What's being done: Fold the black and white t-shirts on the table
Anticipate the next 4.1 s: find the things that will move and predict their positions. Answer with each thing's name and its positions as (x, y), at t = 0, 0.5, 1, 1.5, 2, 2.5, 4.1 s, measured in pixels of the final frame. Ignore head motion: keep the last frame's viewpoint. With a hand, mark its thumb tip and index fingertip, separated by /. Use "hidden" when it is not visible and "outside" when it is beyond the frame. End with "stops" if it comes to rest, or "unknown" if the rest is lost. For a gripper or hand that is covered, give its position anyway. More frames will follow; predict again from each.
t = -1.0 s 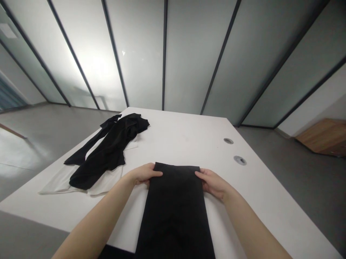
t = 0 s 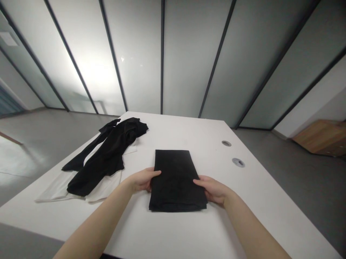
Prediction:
plain black folded t-shirt: (176, 178) (175, 172) (176, 169) (176, 166) (180, 169) (179, 171) (235, 160)
left hand: (164, 172)/(166, 173) (165, 172)/(159, 159) (159, 166)/(156, 166) (171, 178)/(172, 177) (173, 182)/(175, 176) (166, 185)/(167, 183) (169, 189)/(174, 184)
right hand: (189, 181)/(186, 180) (191, 181)/(188, 180) (194, 175)/(190, 173) (198, 167)/(193, 169) (198, 166)/(196, 164) (194, 173)/(193, 168) (250, 166)/(274, 159)

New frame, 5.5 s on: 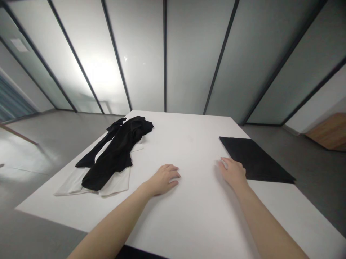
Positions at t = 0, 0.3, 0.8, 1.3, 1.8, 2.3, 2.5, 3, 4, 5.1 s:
black t-shirt with pink lettering: (117, 152) (117, 152) (117, 152) (117, 152) (117, 152) (117, 152) (117, 152) (117, 151) (160, 149) (179, 170)
left hand: (177, 183)/(180, 179) (177, 184)/(180, 180) (178, 183)/(182, 182) (179, 184)/(183, 183) (178, 181)/(181, 179) (176, 174)/(179, 174) (177, 172)/(179, 172) (140, 131)/(138, 132) (180, 159)/(176, 151) (170, 148)/(172, 149)
right hand: (220, 162)/(220, 159) (216, 164)/(213, 161) (210, 166)/(207, 163) (208, 168)/(204, 164) (207, 167)/(203, 164) (206, 166)/(202, 163) (206, 166)/(202, 163) (205, 166)/(201, 163) (198, 159)/(195, 152) (219, 145)/(219, 141)

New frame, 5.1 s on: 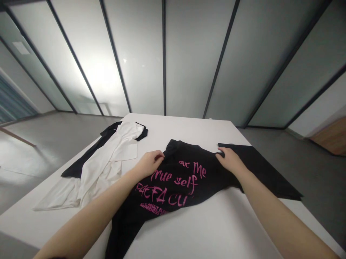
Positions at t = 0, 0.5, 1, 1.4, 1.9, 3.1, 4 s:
black t-shirt with pink lettering: (170, 183) (172, 182) (173, 182) (167, 183) (167, 186) (185, 198) (176, 202)
left hand: (162, 158)/(164, 159) (165, 154)/(164, 153) (132, 146)/(133, 148) (149, 147)/(153, 142) (162, 156)/(164, 149) (141, 151)/(142, 150) (143, 169)/(146, 164)
right hand: (217, 153)/(218, 148) (207, 162)/(210, 160) (231, 154)/(230, 153) (210, 184)/(208, 182) (196, 195)/(189, 194) (210, 148)/(208, 150) (208, 167)/(201, 161)

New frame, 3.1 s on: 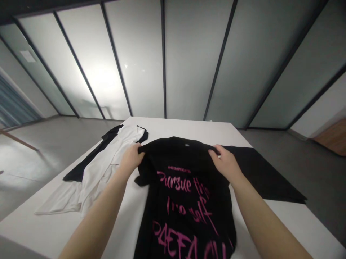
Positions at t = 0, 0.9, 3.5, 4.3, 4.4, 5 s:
black t-shirt with pink lettering: (185, 201) (177, 206) (181, 220) (174, 217) (177, 219) (176, 229)
left hand: (142, 155)/(143, 153) (143, 173)/(146, 167) (124, 150)/(129, 157) (108, 158)/(112, 161) (120, 148)/(120, 153) (133, 172)/(131, 166)
right hand: (210, 151)/(208, 153) (209, 170)/(202, 164) (215, 169)/(218, 171) (235, 174)/(230, 173) (223, 164)/(220, 163) (229, 195)/(221, 196)

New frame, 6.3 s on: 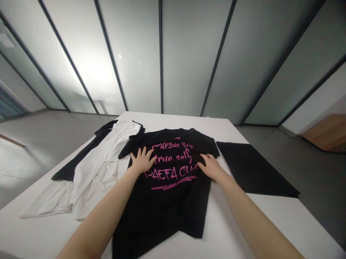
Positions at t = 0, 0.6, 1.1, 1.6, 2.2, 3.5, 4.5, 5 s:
black t-shirt with pink lettering: (170, 176) (172, 169) (172, 168) (173, 171) (175, 172) (176, 175) (174, 178) (174, 178)
left hand: (155, 157)/(153, 150) (156, 148)/(154, 142) (150, 144)/(151, 147) (158, 157)/(157, 160) (168, 153)/(167, 153) (166, 159)/(166, 157) (138, 166)/(132, 158) (131, 179)/(128, 173)
right hand: (198, 162)/(200, 155) (204, 158)/(198, 151) (220, 167)/(208, 164) (197, 185)/(207, 198) (200, 152)/(202, 148) (226, 194)/(226, 185) (228, 189)/(226, 177) (229, 187)/(228, 178)

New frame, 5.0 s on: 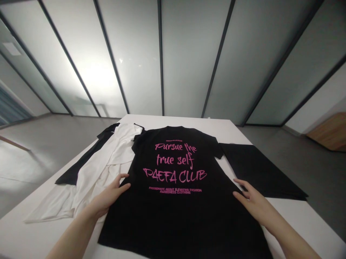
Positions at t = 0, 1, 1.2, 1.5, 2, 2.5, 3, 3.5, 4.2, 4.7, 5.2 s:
black t-shirt with pink lettering: (176, 181) (177, 178) (177, 178) (177, 178) (176, 173) (177, 178) (176, 176) (177, 176) (176, 175) (175, 172) (175, 177)
left hand: (133, 182)/(130, 176) (127, 180)/(123, 177) (127, 180)/(125, 177) (130, 180)/(130, 177) (126, 180)/(125, 174) (113, 188)/(113, 184) (122, 203)/(128, 200) (125, 226)/(130, 219) (121, 189)/(118, 188) (113, 190)/(111, 189) (96, 188)/(97, 188)
right hand: (233, 190)/(232, 180) (237, 185)/(239, 180) (239, 183)/(239, 178) (232, 186)/(237, 179) (238, 184)/(237, 179) (243, 195)/(234, 189) (235, 221)/(231, 217) (225, 218)/(216, 204) (235, 197)/(234, 200) (245, 192)/(242, 191) (256, 192)/(247, 191)

